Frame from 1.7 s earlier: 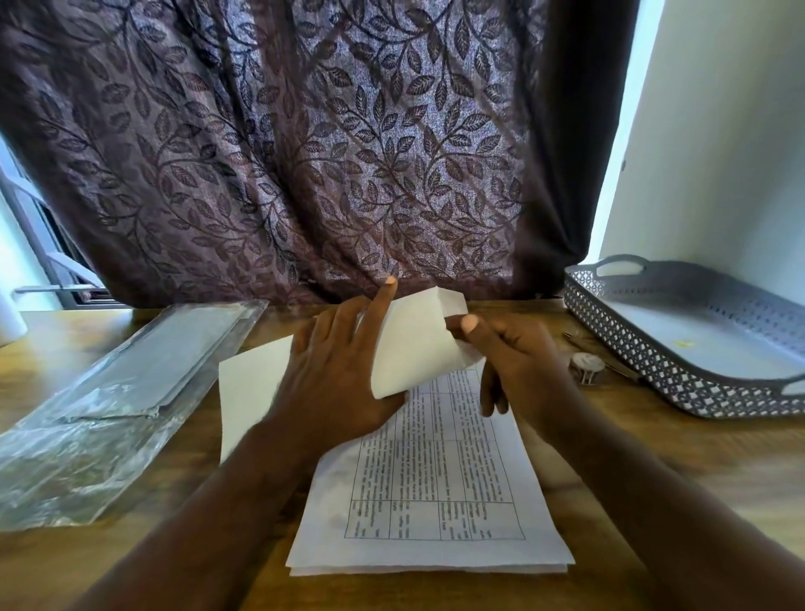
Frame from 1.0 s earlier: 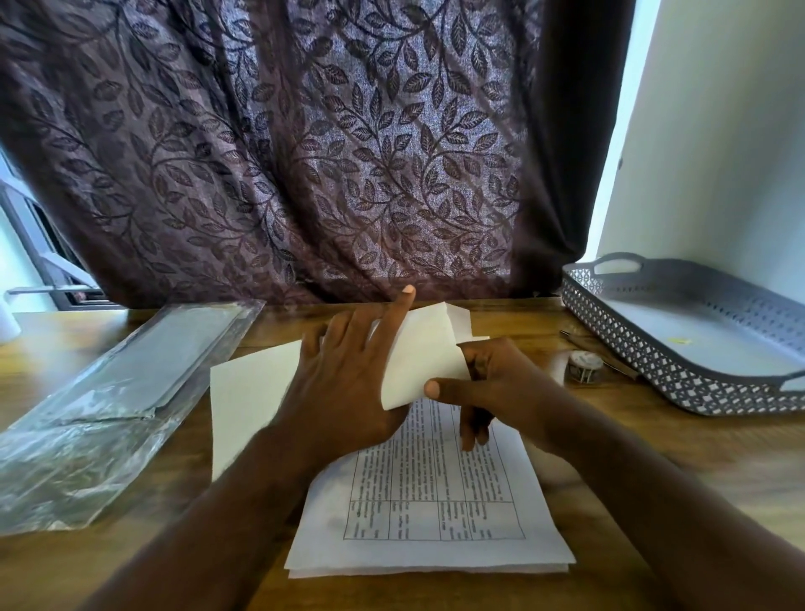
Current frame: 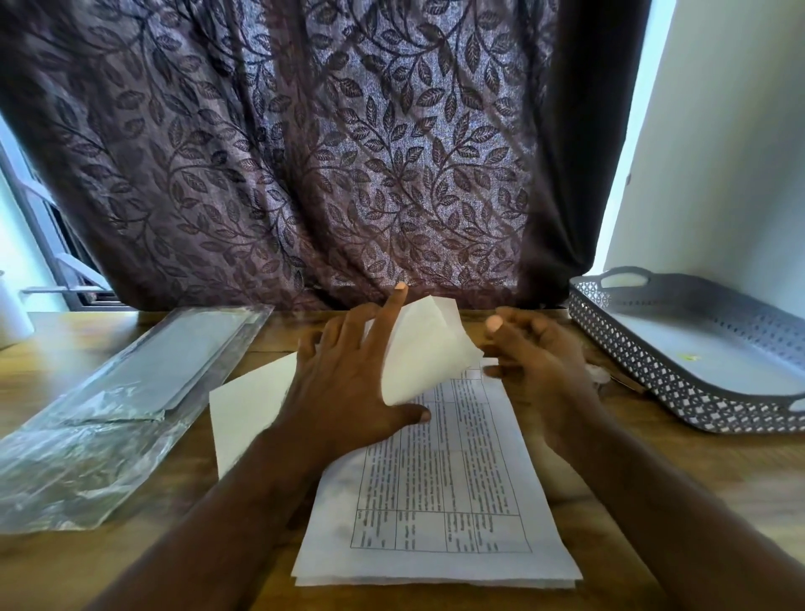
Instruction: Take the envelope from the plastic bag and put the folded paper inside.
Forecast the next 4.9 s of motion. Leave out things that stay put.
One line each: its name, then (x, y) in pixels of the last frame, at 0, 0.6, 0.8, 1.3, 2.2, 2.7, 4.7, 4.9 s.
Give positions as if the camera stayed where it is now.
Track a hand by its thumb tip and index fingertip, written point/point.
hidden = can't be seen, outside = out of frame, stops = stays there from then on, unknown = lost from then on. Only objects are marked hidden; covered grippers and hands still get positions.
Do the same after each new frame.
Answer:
white envelope: (381, 368) (392, 401) (401, 437) (423, 517) (432, 520) (431, 521) (453, 397) (460, 433)
left hand: (433, 420)/(393, 287) (385, 338)/(350, 281) (400, 359)/(387, 351) (408, 380)/(417, 361) (420, 387)/(425, 385) (421, 385)/(421, 385) (394, 390)/(405, 372) (387, 396)/(396, 361)
right hand: (489, 325)/(492, 320) (474, 355)/(475, 336) (488, 348)/(481, 335) (461, 377)/(439, 373) (442, 393)/(439, 387) (445, 397)/(448, 401) (489, 332)/(472, 336) (479, 361)/(474, 377)

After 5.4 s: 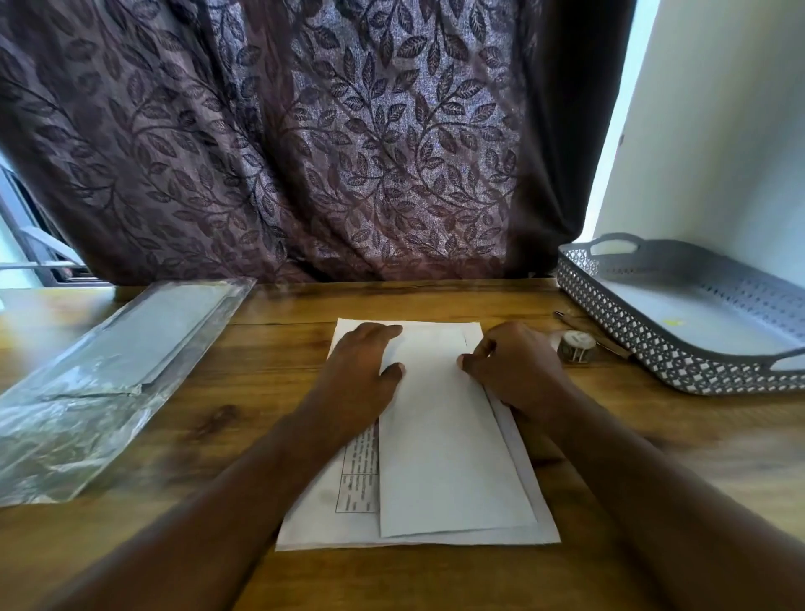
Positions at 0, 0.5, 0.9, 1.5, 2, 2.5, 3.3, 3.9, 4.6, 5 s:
small roll of stamps: (576, 346) (573, 347) (570, 348) (441, 338) (435, 338) (432, 340) (434, 337) (510, 324) (542, 336) (559, 342)
left hand: (400, 360)/(398, 321) (433, 359)/(440, 336) (427, 363)/(435, 340) (431, 343)/(429, 312) (424, 343)/(422, 322) (417, 341)/(417, 326) (410, 330)/(410, 329) (407, 333)/(411, 338) (414, 339)/(412, 343) (401, 323)/(404, 333)
right hand: (458, 356)/(478, 368) (548, 331)/(544, 341) (572, 339)/(585, 343) (444, 360)/(446, 352) (435, 360)/(442, 353) (442, 362)/(441, 350) (442, 355)/(442, 340) (512, 329)/(518, 324) (449, 313)/(468, 340) (439, 340)/(449, 353)

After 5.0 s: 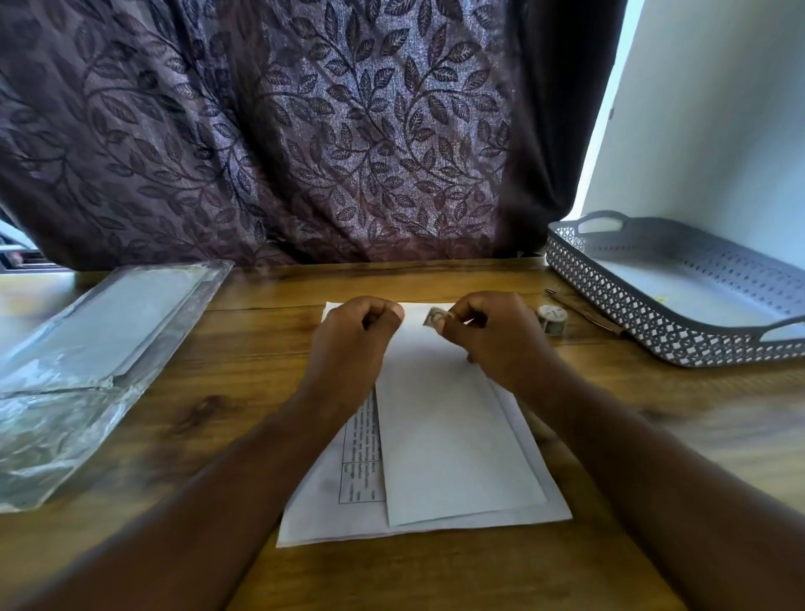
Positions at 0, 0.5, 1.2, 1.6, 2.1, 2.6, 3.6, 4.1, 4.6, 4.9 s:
white envelope: (444, 409) (449, 410) (493, 478) (510, 495) (522, 497) (521, 498) (521, 502) (516, 493) stops
brown postage stamp: (435, 317) (471, 312) (474, 308) (472, 311) (465, 369) (461, 374) (461, 375) (471, 376) stops
left hand: (397, 303)/(400, 313) (393, 312)/(365, 297) (405, 389)/(402, 356) (461, 383)/(436, 360) (465, 398)/(446, 369) (465, 398)/(445, 368) (465, 398)/(460, 362) (469, 397)/(460, 372) (468, 397)/(477, 374) (474, 399)/(478, 378)
right hand: (436, 320)/(448, 333) (470, 310)/(475, 328) (472, 316)/(472, 325) (477, 305)/(468, 319) (453, 365)/(489, 377) (449, 372)/(480, 382) (456, 375)/(477, 366) (468, 365)/(481, 359) (480, 377)/(480, 361) (466, 360)/(478, 358)

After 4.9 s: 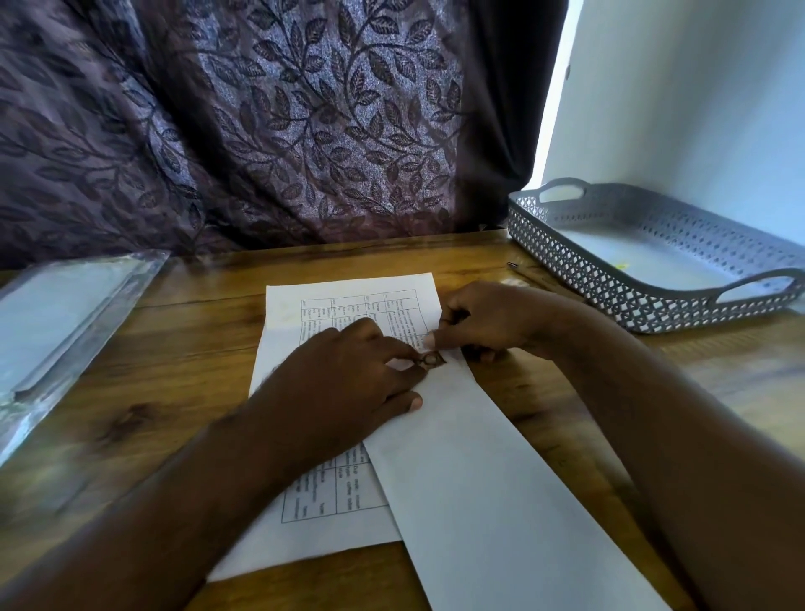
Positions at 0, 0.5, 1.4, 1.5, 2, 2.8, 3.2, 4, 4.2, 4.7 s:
white envelope: (484, 481) (485, 481) (490, 487) (492, 491) (490, 469) (405, 351) (365, 289) (450, 221) (599, 200) (663, 244)
brown postage stamp: (431, 360) (429, 360) (429, 362) (428, 362) (411, 341) (367, 202) (315, 168) (385, 132) (525, 120) (627, 202)
left hand: (430, 387)/(437, 362) (430, 388)/(442, 352) (422, 400)/(423, 363) (420, 402)/(407, 360) (388, 367)/(364, 355) (301, 262)/(335, 266) (340, 298)/(340, 277) (433, 320)/(448, 308) (454, 359)/(462, 347) (474, 410)/(480, 388)
right hand: (425, 343)/(438, 340) (435, 354)/(441, 341) (438, 343)/(444, 339) (430, 332)/(443, 336) (424, 353)/(434, 344) (427, 305)/(415, 314) (413, 285)/(406, 298) (542, 240)/(535, 248) (710, 227)/(703, 230) (691, 221)/(710, 266)

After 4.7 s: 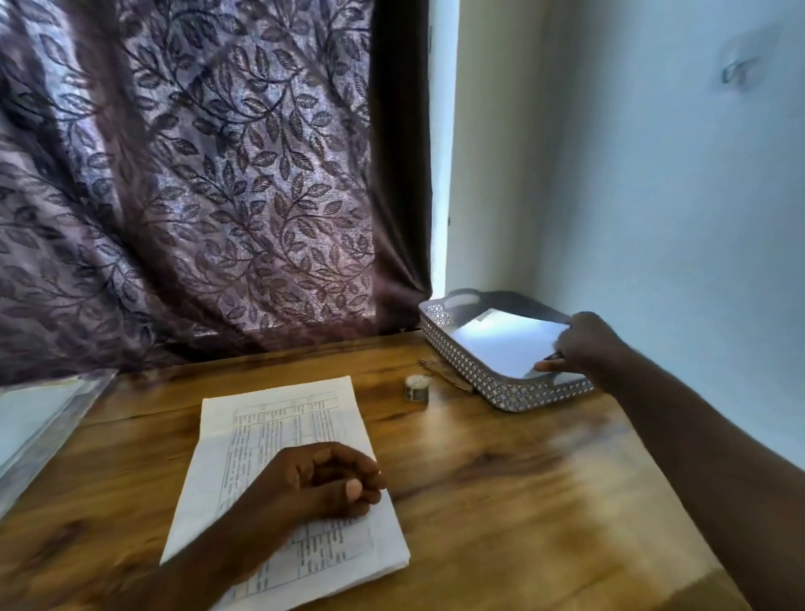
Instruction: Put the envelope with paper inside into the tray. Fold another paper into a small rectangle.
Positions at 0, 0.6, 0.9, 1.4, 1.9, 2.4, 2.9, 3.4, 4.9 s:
white envelope: (516, 343) (493, 348) (494, 352) (486, 352) (477, 353) stops
brown postage stamp: (484, 315) (467, 321) (467, 326) (458, 330) (447, 334) stops
white sheet with printed table: (283, 460) (283, 460) (283, 460) (283, 460) (283, 460) (275, 484) (294, 479) (276, 482) (255, 498)
left hand: (361, 485)/(371, 468) (361, 487)/(376, 472) (361, 487)/(375, 475) (364, 492)/(377, 475) (266, 406)/(277, 414) (212, 419)/(185, 396) (218, 405)/(220, 390) (195, 407)/(223, 404) (233, 416)/(235, 415)
right hand: (525, 327)/(547, 357) (540, 346)/(535, 344) (536, 346)/(535, 344) (443, 346)/(445, 344) (350, 404)/(359, 414) (345, 398)/(355, 395) (359, 369)/(360, 371) (369, 366)/(349, 376) (340, 391)/(334, 403)

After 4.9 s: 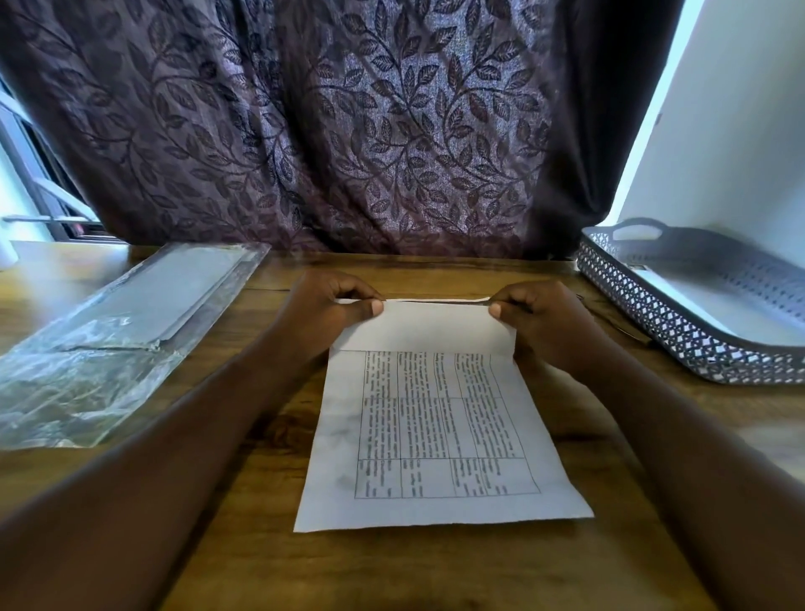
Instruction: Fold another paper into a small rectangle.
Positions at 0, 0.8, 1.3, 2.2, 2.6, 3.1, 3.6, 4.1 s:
white sheet with printed table: (430, 397) (376, 410) (439, 378) (445, 343) (434, 357) (435, 358) (458, 396) (417, 366)
left hand: (380, 307)/(383, 307) (422, 310)/(422, 315) (356, 291)/(360, 300) (362, 286)/(371, 275) (338, 282)/(365, 290) (376, 305)/(380, 305) (409, 324)/(417, 321) (361, 305)/(368, 302)
right hand: (492, 307)/(485, 318) (449, 307)/(453, 308) (505, 287)/(506, 295) (519, 292)/(511, 285) (521, 297)/(502, 302) (490, 309)/(484, 293) (437, 319)/(431, 327) (489, 313)/(491, 328)

